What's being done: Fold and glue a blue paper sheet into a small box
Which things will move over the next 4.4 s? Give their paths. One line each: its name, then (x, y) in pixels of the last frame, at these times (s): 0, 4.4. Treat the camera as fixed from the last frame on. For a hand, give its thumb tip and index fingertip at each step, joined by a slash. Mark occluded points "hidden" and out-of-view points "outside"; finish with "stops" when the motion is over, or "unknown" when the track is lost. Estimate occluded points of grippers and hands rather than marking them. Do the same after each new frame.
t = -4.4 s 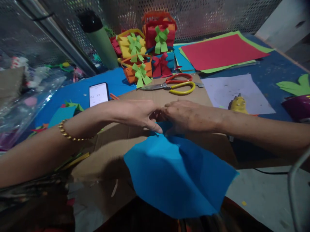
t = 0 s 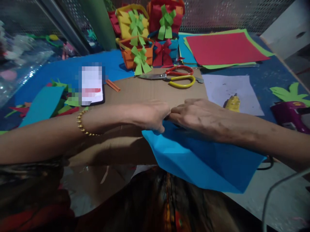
large creased blue paper sheet: (201, 157) (192, 169)
right hand: (174, 124)/(172, 125) (190, 140)/(199, 144)

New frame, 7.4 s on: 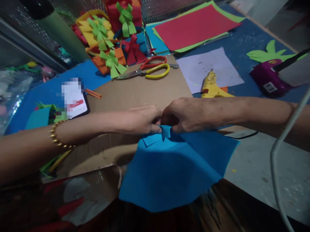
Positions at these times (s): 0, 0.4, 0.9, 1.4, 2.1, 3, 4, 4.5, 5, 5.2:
large creased blue paper sheet: (174, 165) (172, 164) (149, 153) (141, 150) (129, 146) (156, 141) (157, 163) (166, 160) (158, 166) (158, 167)
left hand: (158, 130)/(154, 129) (160, 129)/(155, 131) (143, 127)/(145, 123) unknown
right hand: (175, 128)/(166, 130) (167, 125)/(167, 124) (160, 112)/(160, 115) (140, 95)/(136, 99) (138, 107)/(138, 117) (139, 106)/(142, 106) (148, 131)/(150, 138) (153, 126)/(158, 127) (149, 131)/(151, 133) (146, 136)/(152, 130)

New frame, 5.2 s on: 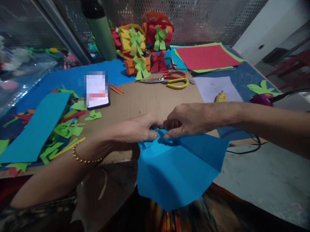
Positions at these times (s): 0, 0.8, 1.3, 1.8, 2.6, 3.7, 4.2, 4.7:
large creased blue paper sheet: (178, 166) (173, 170) (170, 173) (170, 165) (185, 160) (173, 157) (170, 159) (174, 158)
left hand: (157, 139)/(157, 139) (155, 140)/(156, 141) (155, 139)/(161, 134) (154, 134)/(154, 134) (148, 135)/(148, 136) (150, 131)/(144, 134) (144, 130)/(143, 134) (143, 124)/(142, 130)
right hand: (168, 135)/(169, 131) (169, 131)/(172, 137) (165, 135)/(169, 137) (172, 127)/(174, 130) (167, 131)/(165, 131) (167, 129)/(164, 130) stops

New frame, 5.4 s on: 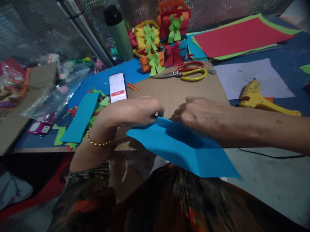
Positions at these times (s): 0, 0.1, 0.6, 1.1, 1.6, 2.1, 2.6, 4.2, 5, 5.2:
large creased blue paper sheet: (184, 147) (184, 148) (179, 154) (181, 152) (179, 155) (181, 159) (177, 155) (172, 118) (171, 117) (175, 117)
left hand: (153, 118)/(159, 121) (154, 119)/(160, 121) (153, 119)/(152, 125) (157, 122)/(156, 125) (162, 121)/(158, 129) (160, 123)/(156, 131) (162, 125)/(155, 131) (155, 99)/(161, 102) (156, 102)/(171, 99) (157, 103)/(168, 100)
right hand: (186, 134)/(185, 131) (183, 127)/(186, 131) (171, 125)/(178, 125) (174, 122)/(178, 127) (176, 122)/(176, 126) (180, 126)/(183, 130) (183, 126)/(187, 129) (190, 107)/(178, 104) (186, 104)/(177, 86) (191, 102)/(179, 85)

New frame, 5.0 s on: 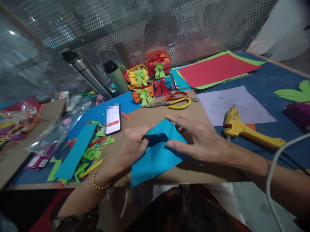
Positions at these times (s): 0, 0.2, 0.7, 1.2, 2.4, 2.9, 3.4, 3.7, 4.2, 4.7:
large creased blue paper sheet: (157, 151) (161, 150) (164, 154) (174, 158) (169, 139) (168, 150) (175, 148) (173, 149) (163, 130) (166, 125)
left hand: (144, 135)/(159, 131) (145, 136)/(157, 131) (149, 133)/(159, 127) (156, 136)/(158, 134) (155, 130)/(155, 132) (157, 140)/(147, 142) (157, 131)/(156, 137) (157, 132)/(156, 137) (150, 122)/(144, 128) (154, 116)/(148, 122)
right hand: (168, 141)/(161, 122) (173, 137)/(161, 122) (177, 134)/(167, 126) (186, 123)/(183, 126) (175, 122)/(166, 117) (174, 122)/(172, 125) (177, 121)/(175, 122) (177, 123)/(174, 121) (177, 94)/(176, 87) (166, 125)/(153, 120)

